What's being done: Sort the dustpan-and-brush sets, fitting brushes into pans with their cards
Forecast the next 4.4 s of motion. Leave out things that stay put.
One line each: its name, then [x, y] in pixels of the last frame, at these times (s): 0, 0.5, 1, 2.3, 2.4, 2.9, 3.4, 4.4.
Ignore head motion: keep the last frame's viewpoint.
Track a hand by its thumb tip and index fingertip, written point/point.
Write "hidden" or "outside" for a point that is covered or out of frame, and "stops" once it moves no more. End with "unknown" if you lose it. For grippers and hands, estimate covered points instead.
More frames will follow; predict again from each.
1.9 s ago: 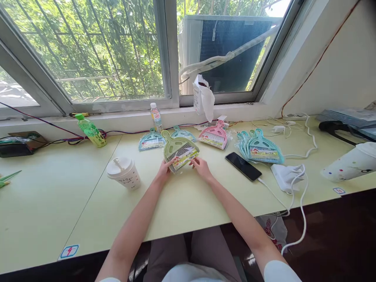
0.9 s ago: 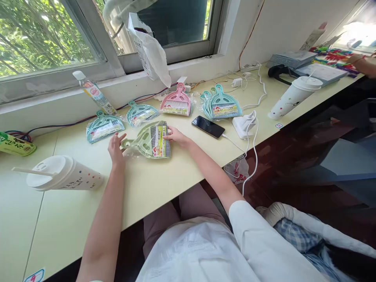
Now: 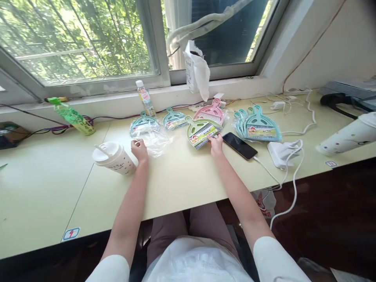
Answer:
green dustpan: [203, 132] [187, 137] [170, 140] [170, 139] [164, 139] [175, 156] [178, 157] [177, 161]
green brush with gray bristles: [202, 130] [185, 135] [170, 139] [189, 149] [191, 146] [197, 150] [201, 150] [184, 158]
colorful printed label card: [204, 136] [190, 140] [199, 146] [222, 157] stops
left hand: [141, 140]/[140, 142] [153, 138]/[152, 135] [159, 139]/[159, 136] [156, 142]/[156, 135] [148, 139]/[150, 134] [168, 146]/[171, 147] [167, 146]/[169, 145] [173, 148]/[174, 151]
right hand: [207, 136]/[213, 131] [195, 139]/[198, 133] [202, 136]/[207, 128] [188, 142]/[189, 133] [192, 137]/[192, 130] [200, 138]/[206, 145] [201, 140]/[204, 142] [186, 149]/[185, 144]

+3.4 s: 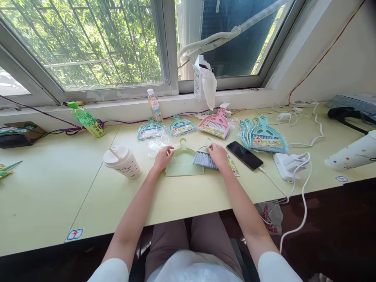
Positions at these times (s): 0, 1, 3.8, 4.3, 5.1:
green dustpan: [183, 162] [182, 167] [183, 153] [184, 152] [182, 146]
green brush with gray bristles: [206, 157] [189, 164] [183, 150] [183, 149] [181, 144]
colorful printed label card: [233, 165] [233, 165] [233, 165] [214, 161] [211, 165]
left hand: [173, 151]/[174, 150] [179, 153]/[179, 156] [179, 153]/[178, 146] [179, 153]/[178, 148] [175, 148]/[174, 145]
right hand: [207, 147]/[209, 149] [191, 155]/[190, 150] unknown

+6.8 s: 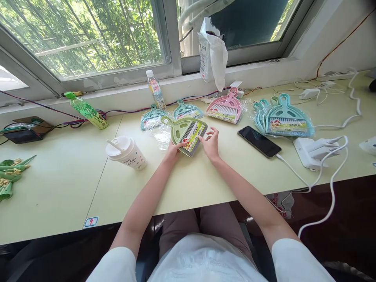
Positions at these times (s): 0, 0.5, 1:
right hand: [200, 137]/[209, 129] [196, 140]/[195, 136] [196, 142]/[195, 138]

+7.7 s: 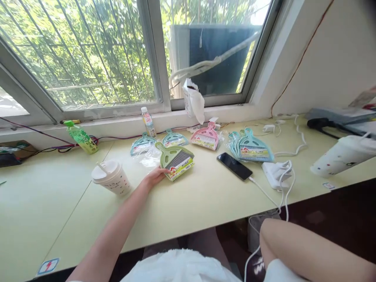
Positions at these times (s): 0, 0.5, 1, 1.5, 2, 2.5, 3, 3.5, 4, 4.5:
colorful printed label card: [180, 168] [175, 170] [177, 169] [177, 168] [186, 164] [187, 166] [186, 166] [180, 162] stops
left hand: [171, 172]/[171, 160] [168, 173]/[170, 160] [165, 168]/[166, 163] [168, 168]/[167, 159] [171, 163]/[170, 157] [172, 164]/[169, 156] [181, 170]/[178, 160] [174, 166]/[172, 157] [176, 168]/[173, 157] [158, 157]/[159, 155]

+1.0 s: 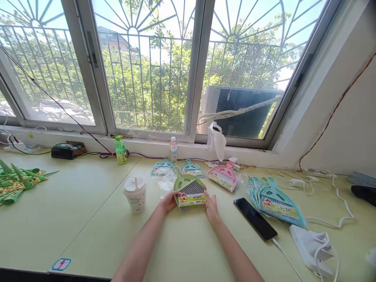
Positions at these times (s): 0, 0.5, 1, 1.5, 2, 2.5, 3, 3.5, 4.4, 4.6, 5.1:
green dustpan: [189, 190] [190, 188] [191, 194] [191, 190] [197, 195] [192, 190] [192, 189] [192, 191] [198, 189] [198, 190] [196, 193]
green brush with gray bristles: [188, 186] [189, 186] [190, 191] [190, 188] [196, 191] [191, 186] [191, 186] [190, 188] [196, 186] [196, 187] [194, 190]
colorful printed label card: [192, 200] [192, 199] [201, 197] [203, 200] [202, 200] [196, 193] [197, 193] [197, 194] [204, 191] stops
left hand: [182, 195]/[183, 190] [185, 196]/[186, 187] [189, 192]/[187, 185] [189, 193]/[187, 184] [197, 202]/[195, 191] [190, 196]/[190, 186] [192, 199]/[191, 187] [178, 183]/[178, 180] [174, 195]/[181, 196] [174, 192]/[180, 195] [175, 190]/[174, 189]
right hand: [204, 192]/[212, 189] [198, 198]/[198, 197] [207, 191]/[208, 193] [209, 190]/[210, 196] [208, 190]/[211, 197] [205, 191]/[204, 191] [200, 196]/[201, 189] [200, 197]/[200, 192] [204, 195]/[206, 191] stops

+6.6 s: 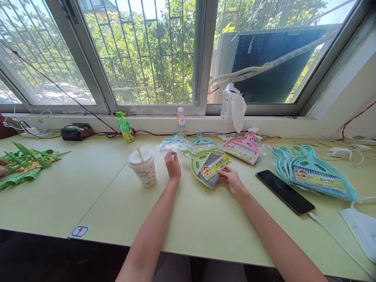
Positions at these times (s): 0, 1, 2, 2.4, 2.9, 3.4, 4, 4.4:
green dustpan: [207, 167] [208, 164] [209, 164] [209, 164] [209, 164] [212, 159] [215, 158] [215, 157]
green brush with gray bristles: [204, 164] [206, 161] [206, 161] [206, 160] [207, 160] [211, 156] [214, 155] [214, 154]
clear plastic bag: [175, 147] [195, 153] [202, 152] [204, 154] [206, 156] [211, 157] [215, 158] [215, 158]
left hand: [175, 154]/[176, 154] [195, 158]/[196, 156] [198, 161]/[200, 161] [198, 161]/[200, 161] [199, 162]/[202, 163] [208, 164]/[209, 162] [213, 169]/[213, 163] [213, 169]/[212, 164]
right hand: [217, 170]/[217, 167] [216, 169]/[217, 166] [215, 169]/[217, 167] [215, 170]/[220, 167] [214, 172]/[217, 166] [217, 169]/[222, 164] stops

